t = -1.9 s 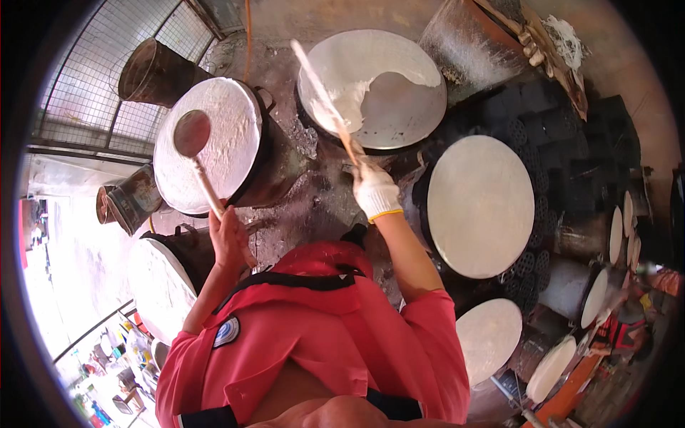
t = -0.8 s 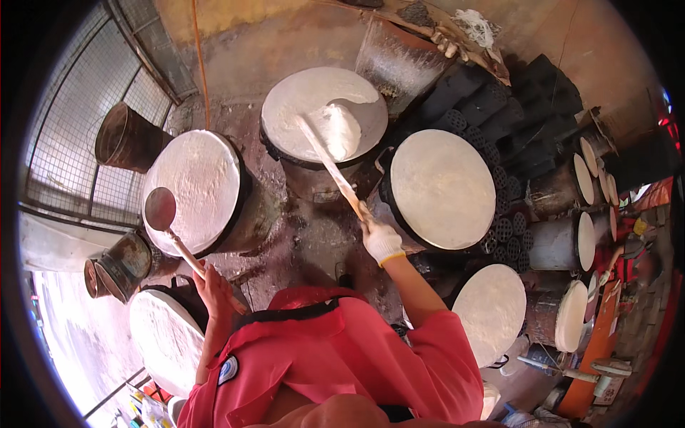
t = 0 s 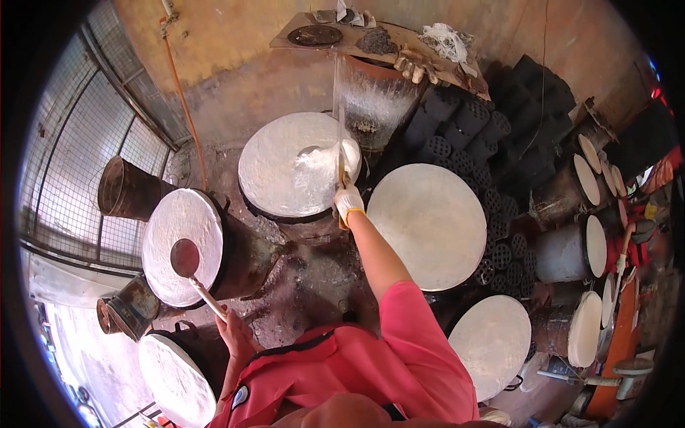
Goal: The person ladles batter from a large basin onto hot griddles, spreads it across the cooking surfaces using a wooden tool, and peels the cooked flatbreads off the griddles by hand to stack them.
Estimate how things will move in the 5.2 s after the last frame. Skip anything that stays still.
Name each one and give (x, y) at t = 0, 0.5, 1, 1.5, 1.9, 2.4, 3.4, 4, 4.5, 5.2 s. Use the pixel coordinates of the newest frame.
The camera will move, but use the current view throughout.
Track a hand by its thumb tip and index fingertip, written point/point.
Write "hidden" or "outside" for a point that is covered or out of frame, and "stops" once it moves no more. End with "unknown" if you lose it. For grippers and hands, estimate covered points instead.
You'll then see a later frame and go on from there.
metal ladle with pale handle: (203, 291) (224, 272) (257, 223) (282, 193) (263, 198) (224, 253) outside outside outside outside
long flat wooden spreader: (341, 150) (332, 167) (346, 169) (318, 197) (331, 180) (341, 188) (223, 315) (186, 374) (172, 374) outside
left hand: (232, 309)/(227, 304) (248, 297)/(244, 292) (269, 249)/(268, 244) (290, 204)/(288, 211) (260, 222)/(268, 215) (234, 275)/(236, 266) outside outside outside outside
right hand: (346, 187)/(351, 176) (346, 201)/(343, 195) (353, 199)/(352, 190) (333, 234)/(332, 226) (334, 211)/(334, 198) (341, 223)/(340, 212) (261, 339)/(262, 342) (228, 390)/(227, 385) (218, 387)/(206, 375) outside

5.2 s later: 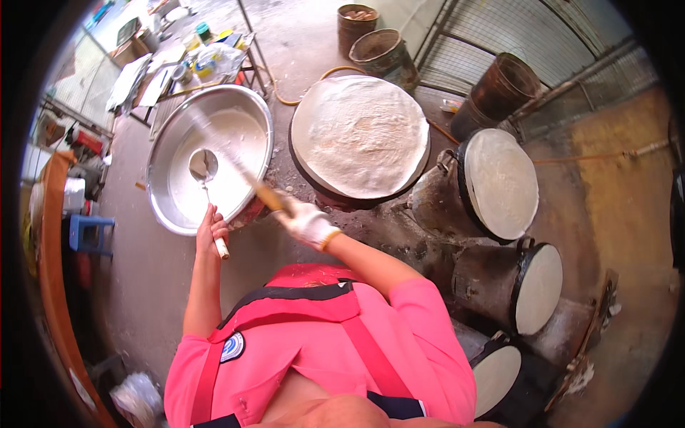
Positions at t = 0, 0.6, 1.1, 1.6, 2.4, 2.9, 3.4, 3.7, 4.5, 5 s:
metal ladle with pale handle: (209, 198) (208, 208) (220, 214) (209, 199) (216, 158) (196, 213) (196, 191) (191, 186) (191, 200) (197, 205)
long flat wooden spreader: (238, 163) (206, 219) (217, 222) (206, 206) (213, 159) (205, 226) (195, 193) (187, 189) (183, 202) (174, 201)
large round thin flatbread: (360, 136) (360, 136) (363, 133) (363, 184) outside (247, 417) (244, 414) (249, 417) hidden hidden
left hand: (206, 206)/(213, 208) (217, 216)/(213, 213) (232, 218)/(228, 219) (225, 207)/(220, 207) (227, 175)/(232, 170) (203, 237)/(209, 230) (207, 212)/(209, 205) (201, 199)/(199, 199) (200, 213)/(197, 209) (200, 221)/(199, 215)
right hand: (278, 212)/(279, 192) (396, 179)/(400, 159) (403, 160)/(398, 153) (416, 238)/(420, 228) outside outside outside/(217, 427) outside (333, 391)/(343, 394) (203, 250)/(205, 223)

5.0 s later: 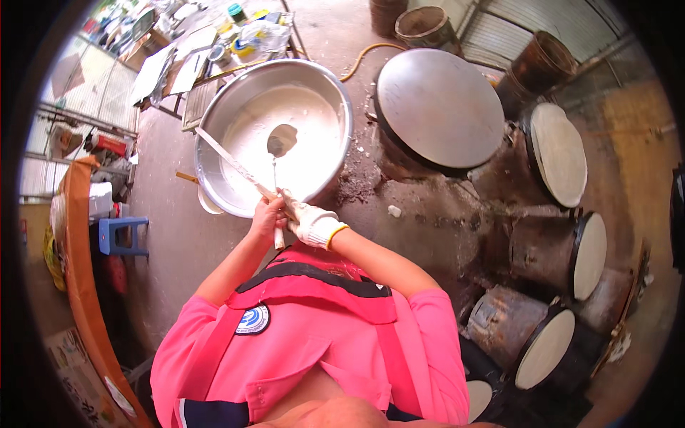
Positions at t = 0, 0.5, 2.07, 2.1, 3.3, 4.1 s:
metal ladle with pale handle: (276, 180) (265, 171) (218, 106) (210, 108) (164, 142) (219, 154)
long flat wooden spreader: (248, 177) (281, 140) (294, 125) (292, 125) (351, 122) (372, 149)
left hand: (282, 198)/(278, 192) (261, 182)/(258, 185) (227, 125)/(228, 123) (220, 126)/(222, 121) (175, 171)/(178, 170) (222, 172)/(223, 175)
right hand: (293, 229)/(291, 199) (298, 182)/(303, 169) (343, 185)/(333, 157) (341, 183)/(333, 154) (353, 189)/(350, 192) (368, 204)/(372, 191)

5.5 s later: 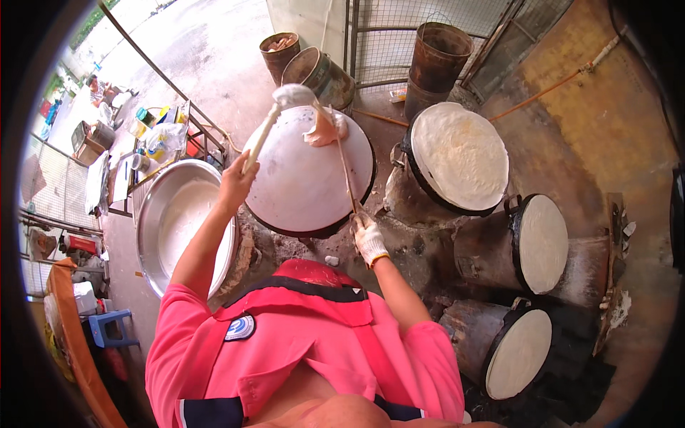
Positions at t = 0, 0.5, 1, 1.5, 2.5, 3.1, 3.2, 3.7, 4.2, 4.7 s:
metal ladle with pale handle: (265, 131) (230, 149) (217, 160) (219, 168) (226, 209) (221, 228) (217, 234) (213, 250) (218, 253) (220, 256)
long flat wooden spreader: (346, 171) (311, 158) (308, 159) (315, 154) (322, 140) (306, 158) (308, 166) (309, 157) (305, 155) (339, 182)
left hand: (257, 165)/(250, 152) (230, 180)/(237, 177) (220, 185)/(224, 182) (226, 191)/(228, 189) (248, 219)/(245, 221) (242, 234)/(239, 236) (240, 238)/(237, 241) (235, 249)/(233, 253) (240, 253)/(237, 258) (238, 254)/(236, 259)
right hand: (352, 218)/(354, 207) (316, 201)/(321, 189) (315, 202)/(322, 189) (327, 196)/(331, 183) (350, 163)/(342, 152) (347, 168)/(335, 160) (356, 172)/(343, 166) (355, 155)/(342, 153) (356, 150)/(344, 154) (398, 163)/(384, 167)

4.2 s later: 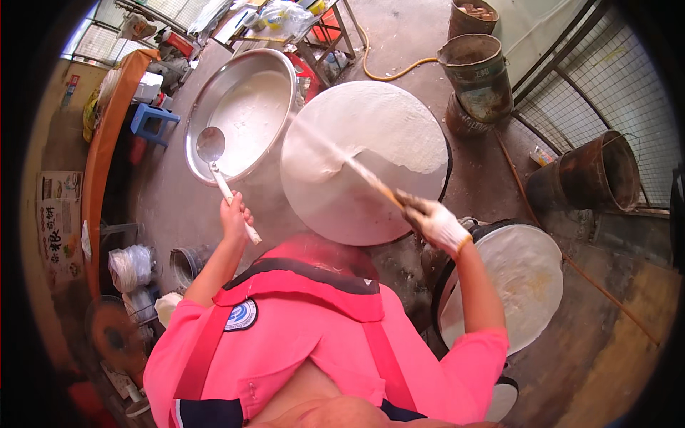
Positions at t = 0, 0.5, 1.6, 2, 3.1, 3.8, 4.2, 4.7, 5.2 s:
metal ladle with pale handle: (222, 180) (222, 183) (199, 180) (203, 188) (242, 221) (264, 204) (280, 201) (234, 220) (184, 177)
long flat wooden spreader: (355, 166) (356, 225) (283, 234) (331, 258) (420, 201) (400, 210) (383, 236) (373, 236) (355, 243)
left hand: (238, 194)/(236, 194) (238, 193)/(235, 193) (206, 194)/(206, 193) (211, 203)/(212, 200) (246, 241)/(247, 238) (264, 223)/(267, 222) (281, 217)/(279, 218) (216, 238)/(223, 242) (193, 198)/(194, 192)
right hand: (405, 211)/(398, 198) (422, 269)/(412, 254) (283, 281)/(291, 259) (319, 295)/(335, 278) (404, 249)/(420, 234) (385, 258)/(397, 246) (358, 280)/(365, 269) (352, 265)/(357, 253) (335, 273)/(348, 261)

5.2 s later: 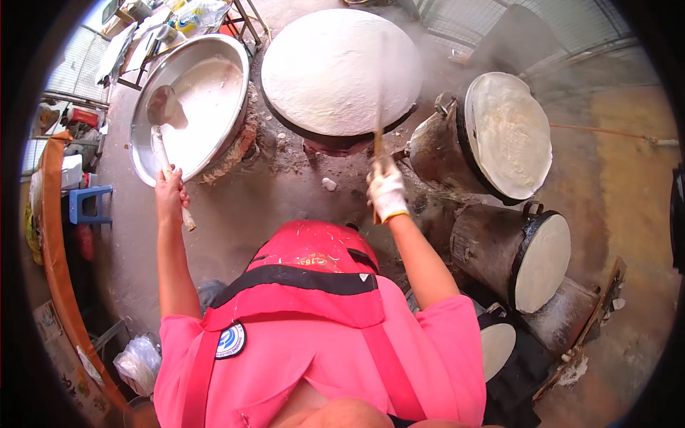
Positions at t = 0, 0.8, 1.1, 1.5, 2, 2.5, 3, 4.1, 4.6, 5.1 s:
metal ladle with pale handle: (161, 150) (130, 154) (111, 155) (120, 153) (190, 145) (303, 115) (382, 108) (353, 233) (286, 350) (264, 354)
long flat wooden spreader: (380, 123) (368, 134) (372, 127) (370, 132) (309, 138) (285, 158) (365, 145) (311, 227) (260, 338) (240, 346)
large round thin flatbread: (508, 135) (508, 135) (508, 135) (508, 135) (508, 135) (508, 135) (514, 138) (295, 386) (229, 375) (229, 369)
left hand: (177, 170)/(175, 166) (144, 170)/(146, 163) (131, 173)/(133, 164) (139, 182)/(140, 171) (191, 169)/(196, 165) (294, 156)/(302, 148) (368, 135)/(372, 129) (319, 227)/(326, 239) (267, 338)/(270, 346) (247, 346)/(251, 350)
right hand: (375, 163)/(379, 148) (385, 205)/(390, 181) (381, 205)/(395, 189) (381, 209)/(384, 179) (327, 210)/(337, 180) (487, 191)/(500, 181) (522, 182)/(528, 177) (270, 420)/(272, 419) (203, 397)/(205, 395) (200, 395)/(200, 393)

